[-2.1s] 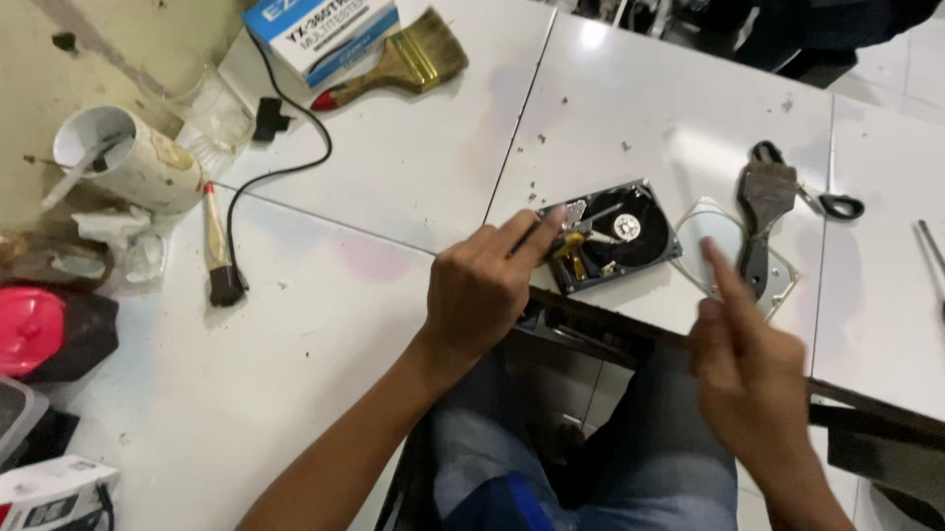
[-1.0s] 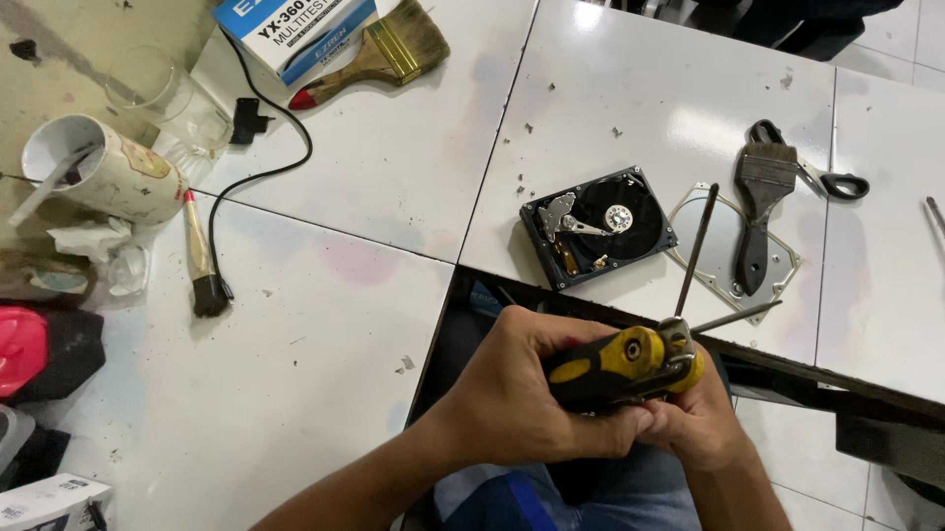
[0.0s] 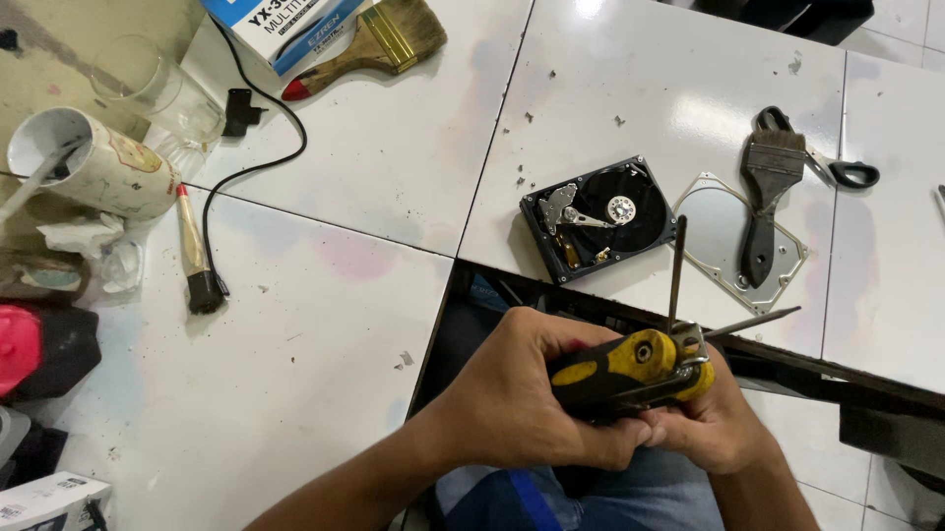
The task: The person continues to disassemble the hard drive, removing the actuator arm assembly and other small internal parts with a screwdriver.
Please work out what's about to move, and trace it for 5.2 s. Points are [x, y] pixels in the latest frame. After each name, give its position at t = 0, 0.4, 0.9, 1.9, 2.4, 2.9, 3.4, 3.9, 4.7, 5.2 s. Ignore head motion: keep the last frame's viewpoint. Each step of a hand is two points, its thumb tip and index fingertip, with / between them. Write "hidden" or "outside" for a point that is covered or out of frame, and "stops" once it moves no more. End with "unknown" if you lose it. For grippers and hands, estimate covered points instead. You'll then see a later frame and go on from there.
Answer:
yellow and black folding key set: [631, 372] [631, 370] [643, 385] [650, 395] [668, 421] [669, 418] [549, 247] [504, 243] [545, 242] [685, 183]
thin screwdriver with yellow handle: [672, 316] [669, 317] [711, 319] [689, 319] [692, 329] [672, 313] [710, 214] [770, 219] [775, 213] hidden
left hand: [649, 440]/[658, 413] [643, 438]/[656, 414] [665, 446]/[668, 416] [664, 448]/[663, 408] [666, 465]/[687, 411] [661, 463]/[681, 411] [595, 295]/[584, 262] [508, 229]/[532, 216] [556, 247]/[554, 231] [564, 219]/[531, 148]
right hand: [642, 436]/[629, 406] [643, 437]/[617, 397] [665, 442]/[652, 393] [669, 440]/[671, 400] [662, 400]/[662, 394] [646, 389]/[657, 390] [699, 288]/[692, 256] [781, 273]/[790, 208] [713, 262]/[685, 218] [689, 237]/[690, 181]

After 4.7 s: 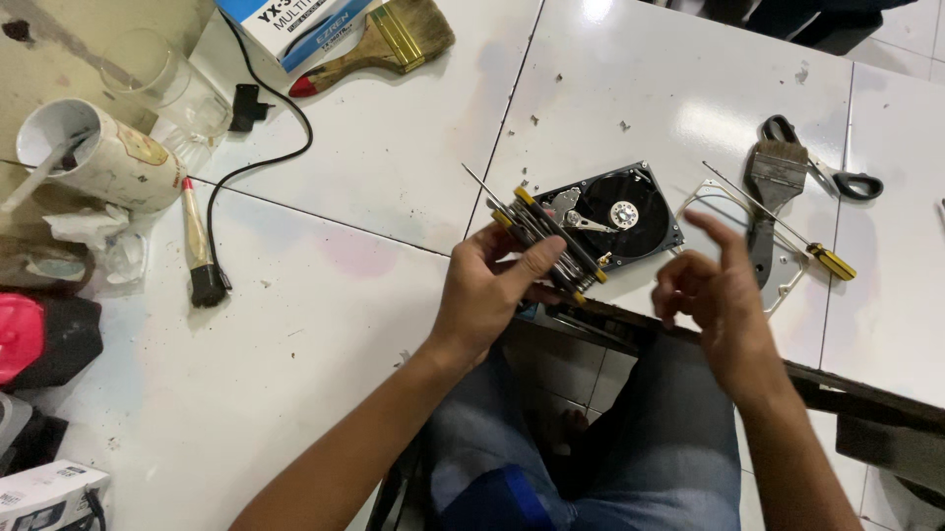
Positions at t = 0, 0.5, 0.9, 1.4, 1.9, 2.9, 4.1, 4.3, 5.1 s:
yellow and black folding key set: [549, 245] [692, 190] [730, 210] [667, 226] [655, 228] [621, 214] [595, 204] [598, 212] [702, 234]
left hand: [560, 251]/[558, 234] [569, 223]/[538, 151] [587, 324]/[568, 179] [583, 303]/[563, 177] [583, 304]/[563, 180] [584, 304]/[564, 186] [583, 304]/[568, 187] [581, 303]/[570, 189] [603, 240]/[599, 203]
right hand: [717, 270]/[690, 225] [694, 244]/[697, 188] [736, 239]/[714, 186] [680, 262]/[648, 208] [674, 258]/[640, 210] [626, 216]/[615, 155] [572, 204]/[563, 158] [586, 189]/[647, 181] [733, 206]/[696, 224]

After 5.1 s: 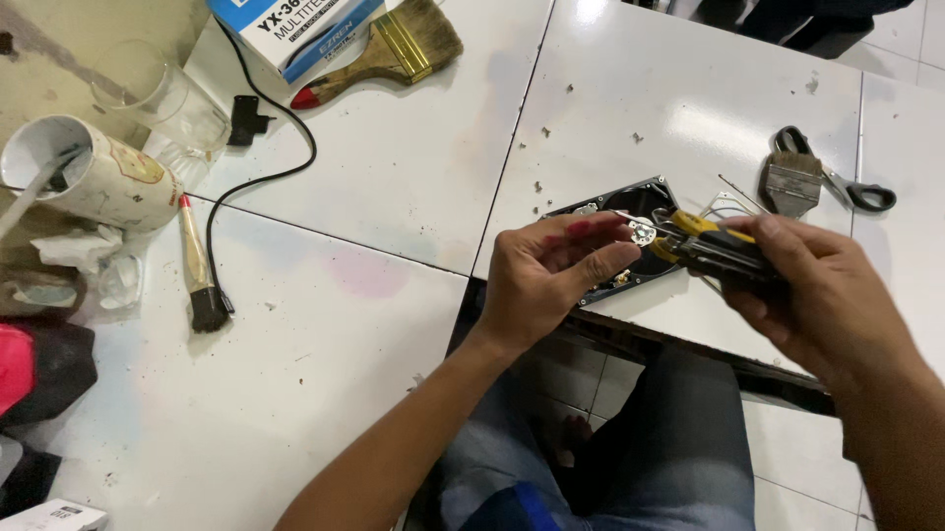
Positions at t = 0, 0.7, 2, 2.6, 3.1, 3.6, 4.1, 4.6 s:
yellow and black folding key set: [723, 254] [640, 277] [647, 284] [656, 279] [661, 277] [658, 277] [644, 274] [669, 300]
left hand: [630, 265]/[623, 226] [605, 233]/[599, 223] [666, 295]/[660, 288] [683, 320]/[666, 289] [684, 335]/[680, 305] [640, 321]/[676, 298] [673, 325]/[667, 309] [634, 257]/[590, 252]
right hand: [757, 226]/[716, 243] [688, 265]/[635, 278] [675, 285]/[636, 288] [683, 283]/[654, 291] [694, 283]/[662, 291] [701, 301]/[649, 286] [677, 295]/[646, 293] [729, 299]/[673, 302]

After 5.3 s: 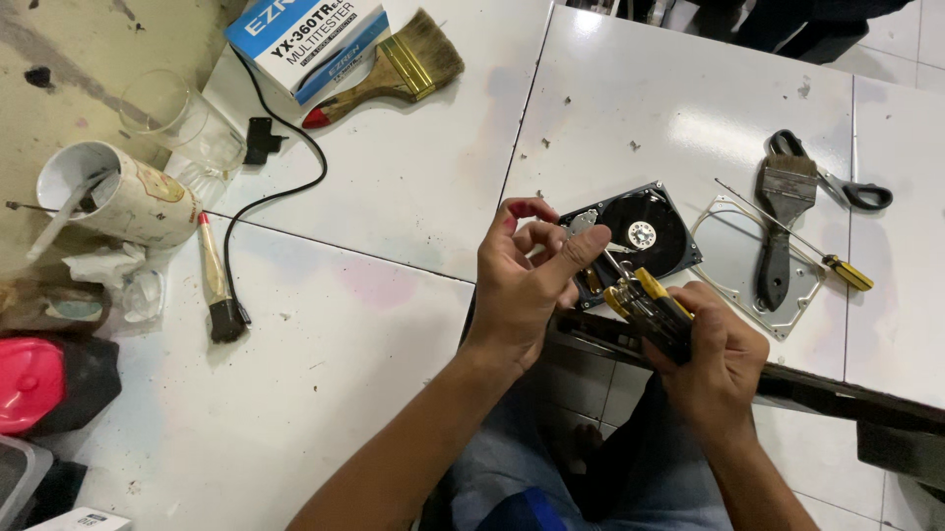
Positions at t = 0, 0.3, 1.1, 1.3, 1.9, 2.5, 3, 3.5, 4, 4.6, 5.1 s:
yellow and black folding key set: [651, 313] [659, 278] [626, 252] [615, 247] [623, 278] [715, 304] [766, 347] [730, 382] [710, 343] [689, 314] [678, 321]
left hand: [605, 241]/[560, 234] [605, 242]/[603, 221] [651, 282]/[603, 195] [639, 274]/[591, 188] [634, 305]/[625, 246] [658, 345]/[684, 344] [709, 425]/[772, 421] [706, 468]/[708, 420] [707, 400]/[695, 346] [695, 367]/[686, 316] [671, 368]/[672, 308]
right hand: [667, 321]/[667, 305] [718, 274]/[660, 278] [694, 253]/[641, 260] [682, 244]/[633, 261] [677, 252]/[649, 234] [816, 266]/[737, 261] [891, 319]/[834, 311] [853, 372]/[837, 353] [807, 359]/[808, 314] [744, 380]/[698, 361] [756, 373]/[699, 350]

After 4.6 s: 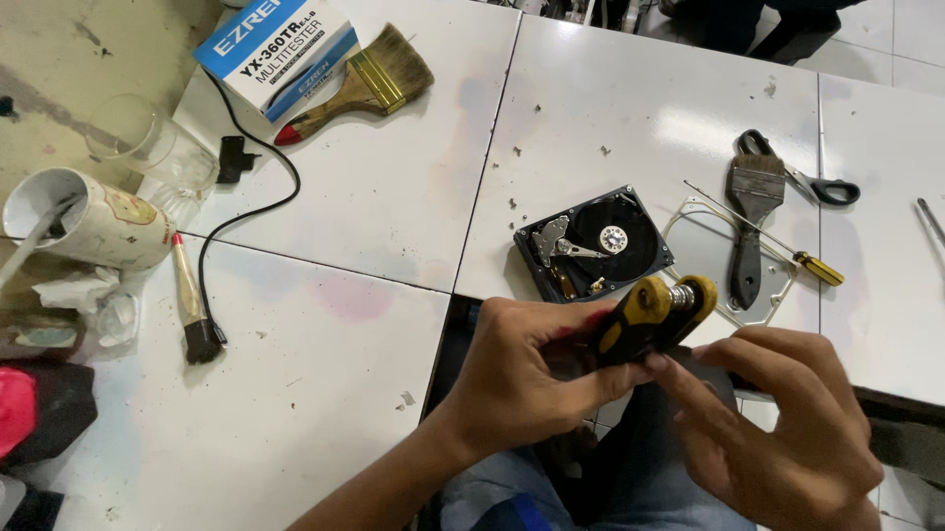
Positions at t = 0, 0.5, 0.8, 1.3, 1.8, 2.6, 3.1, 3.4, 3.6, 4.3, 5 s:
yellow and black folding key set: [647, 323] [641, 329] [646, 319] [643, 326] [644, 332] [637, 331] [610, 305] [596, 287] [595, 280] [535, 245] [520, 216]
left hand: [653, 376]/[645, 325] [636, 376]/[635, 316] [652, 387]/[650, 320] [649, 379]/[651, 356] [644, 377]/[658, 350] [625, 366]/[624, 373] [606, 339]/[590, 355] [590, 322]/[585, 333] [589, 318]/[569, 331] [537, 250]/[545, 256] [530, 229]/[529, 209]
right hand: [702, 386]/[658, 369] [716, 379]/[659, 357] [718, 369]/[672, 330] [713, 373]/[658, 339] [722, 386]/[664, 346] [707, 384]/[658, 343] [672, 358]/[630, 325] [651, 333]/[613, 307] [651, 327]/[611, 302] [578, 372]/[560, 361] [549, 299]/[541, 315]

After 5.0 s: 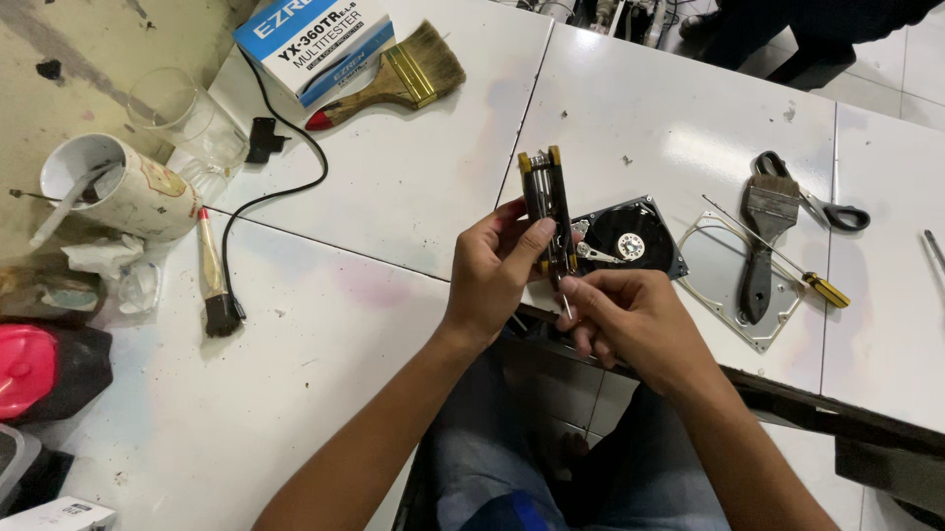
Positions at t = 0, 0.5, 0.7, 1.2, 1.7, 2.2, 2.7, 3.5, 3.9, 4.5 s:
yellow and black folding key set: [548, 215] [549, 238] [566, 237] [530, 234] [551, 234] [588, 228] [717, 164] [686, 194] [700, 202] [705, 200]
left hand: [559, 228]/[558, 209] [586, 267]/[539, 192] [607, 311]/[557, 186] [549, 229]/[540, 212] [574, 237]/[561, 193] [576, 242]/[590, 179] [602, 334]/[565, 205] [578, 331]/[564, 210] stops
right hand: [569, 298]/[559, 313] [550, 327]/[550, 341] [554, 325]/[552, 345] [545, 313]/[536, 322] [557, 323]/[549, 332] [573, 292]/[559, 242] [674, 204]/[718, 127] [665, 227]/[681, 193] [681, 227]/[689, 204] [673, 222]/[701, 207]

